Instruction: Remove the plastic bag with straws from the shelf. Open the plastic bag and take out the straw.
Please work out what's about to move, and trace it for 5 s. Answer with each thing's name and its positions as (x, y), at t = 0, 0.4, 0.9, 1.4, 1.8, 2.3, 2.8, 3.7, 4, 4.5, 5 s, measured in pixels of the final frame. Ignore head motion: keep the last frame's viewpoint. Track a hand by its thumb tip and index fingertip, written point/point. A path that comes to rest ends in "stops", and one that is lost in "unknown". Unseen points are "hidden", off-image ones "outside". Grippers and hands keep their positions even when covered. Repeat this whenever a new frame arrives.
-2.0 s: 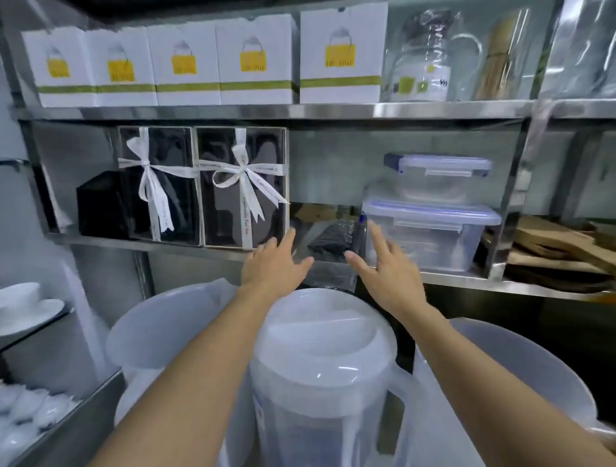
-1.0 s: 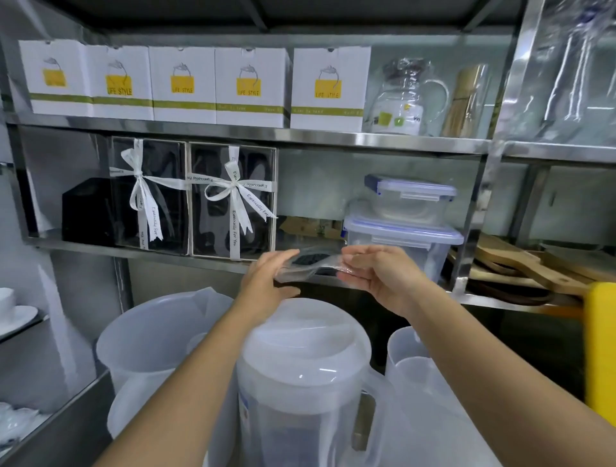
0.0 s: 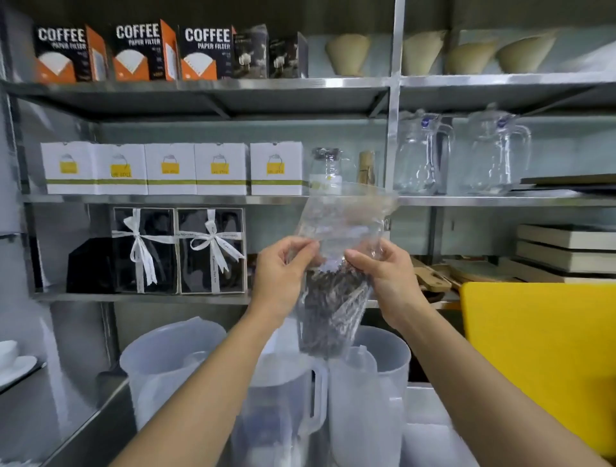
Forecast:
clear plastic bag: (337, 265) (411, 379) (557, 435) outside outside outside outside outside outside outside outside
bundle of black straws: (330, 310) (425, 458) outside outside outside outside outside outside outside outside outside
left hand: (317, 244)/(321, 247) (375, 322)/(378, 326) (527, 404)/(494, 381) outside outside outside outside outside outside outside outside
right hand: (344, 253)/(350, 253) (412, 331)/(425, 336) (567, 379)/(590, 384) outside outside outside outside outside outside outside outside

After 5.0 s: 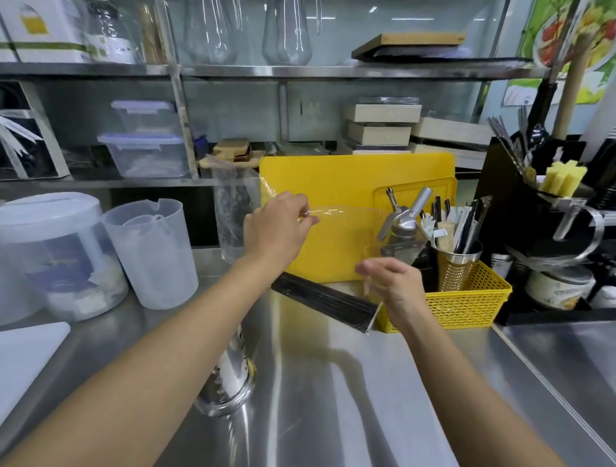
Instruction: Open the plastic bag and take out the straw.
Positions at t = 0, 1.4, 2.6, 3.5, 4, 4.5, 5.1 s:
clear plastic bag: (313, 246) (293, 196) (284, 239) (300, 231) (271, 218) (259, 205) (236, 204)
bundle of black straws: (324, 300) (327, 273) (335, 300) (351, 298) (335, 279) (311, 279) (296, 271)
left hand: (320, 210)/(305, 209) (225, 245)/(217, 243) (273, 185)/(264, 172) (297, 152)/(289, 163) (222, 168)/(218, 181) (197, 172)/(194, 184) (154, 190)/(151, 201)
right hand: (359, 266)/(360, 266) (383, 222)/(387, 221) (349, 227)/(354, 228) (400, 263)/(396, 264) (366, 222)/(363, 228) (350, 198)/(349, 201) (302, 169)/(301, 174)

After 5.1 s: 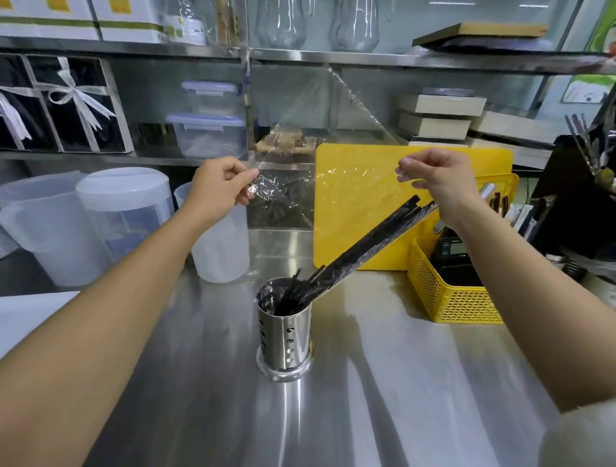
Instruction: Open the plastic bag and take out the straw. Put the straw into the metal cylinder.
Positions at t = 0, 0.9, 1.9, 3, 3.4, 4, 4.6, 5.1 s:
clear plastic bag: (332, 188) (273, 201) (253, 210) (356, 137) (433, 248) (425, 414) (409, 406) (407, 405)
bundle of black straws: (354, 256) (318, 267) (291, 296) stops
left hand: (255, 170)/(253, 180) (201, 212)/(204, 208) (179, 220)/(180, 216) (258, 127)/(256, 128) (345, 228)/(345, 228) (366, 348)/(363, 352) (354, 370)/(337, 360) (347, 346)/(337, 337)
right hand: (399, 158)/(399, 163) (350, 125)/(352, 129) (343, 162)/(338, 167) (494, 87)/(489, 91) (528, 216)/(527, 220) (493, 367)/(508, 358) (451, 387)/(452, 381) (404, 338)/(408, 330)

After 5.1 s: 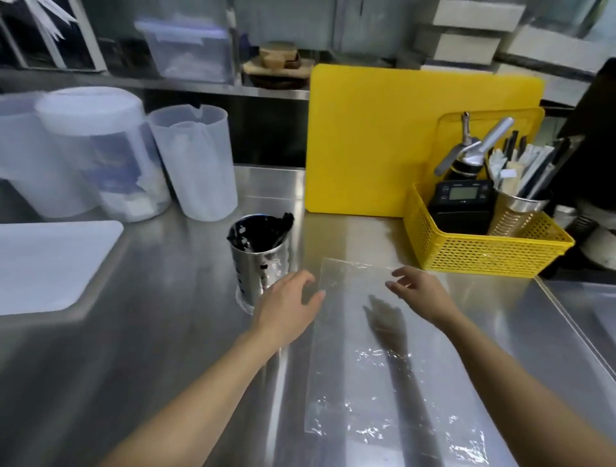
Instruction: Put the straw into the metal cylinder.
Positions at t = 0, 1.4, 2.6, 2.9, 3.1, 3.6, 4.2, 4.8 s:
bundle of black straws: (265, 234) (270, 227) (271, 221) (265, 218) (254, 205) (242, 155) (206, 140) (209, 151)
left hand: (322, 287)/(313, 277) (274, 240)/(270, 200) (273, 193)/(272, 199) (266, 185)/(268, 190) (258, 166)/(257, 171) (228, 107)/(231, 109) (177, 63)/(185, 85) (213, 119)/(217, 137)
right hand: (385, 282)/(391, 276) (274, 241)/(283, 226) (294, 209)/(302, 208) (291, 197)/(299, 190) (262, 208)/(270, 189) (237, 180)/(254, 177) (235, 150)/(229, 159) (239, 174)/(221, 175)

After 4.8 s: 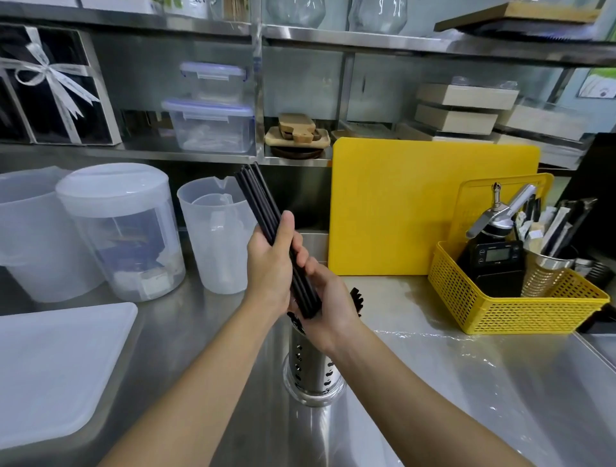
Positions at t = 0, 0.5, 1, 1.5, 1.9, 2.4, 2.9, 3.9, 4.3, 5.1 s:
bundle of black straws: (279, 241) (314, 291) (314, 300) (312, 307) (315, 319) (311, 320) (308, 321) (308, 326) (305, 327) (282, 270)
left hand: (290, 212)/(292, 229) (336, 268)/(331, 283) (335, 288)/(337, 281) (336, 295)/(337, 296) (336, 303)/(344, 300) (334, 314)/(346, 307) (331, 317)/(345, 309) (329, 325)/(344, 308) (328, 327)/(343, 311) (292, 239)/(296, 243)
right hand: (304, 260)/(290, 265) (320, 242)/(313, 254) (319, 257)/(328, 261) (316, 261)/(321, 261) (315, 268)/(320, 267) (333, 254)/(332, 261) (341, 250)/(334, 257) (348, 254)/(354, 265) (351, 251)/(349, 261) (317, 287)/(302, 273)

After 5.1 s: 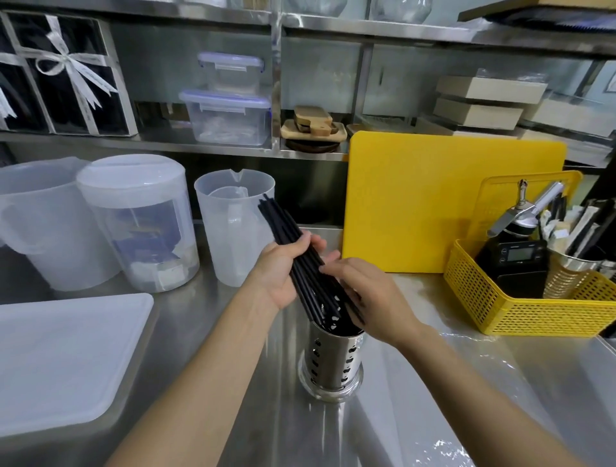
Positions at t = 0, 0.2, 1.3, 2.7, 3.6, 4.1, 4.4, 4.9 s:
bundle of black straws: (303, 265) (292, 251) (351, 287) (355, 308) (347, 313) (341, 314) stops
left hand: (313, 234)/(318, 238) (292, 221)/(293, 222) (368, 276)/(376, 274) (370, 300)/(387, 287) (366, 299)/(375, 296) (361, 317)/(371, 300) (357, 324)/(376, 300) (358, 329)/(377, 307)
right hand: (338, 283)/(323, 269) (369, 253)/(358, 248) (353, 237)/(341, 241) (351, 264)/(358, 260) (345, 269)/(353, 269) (345, 268)/(347, 265) (372, 237)/(365, 237) (384, 228)/(384, 234)

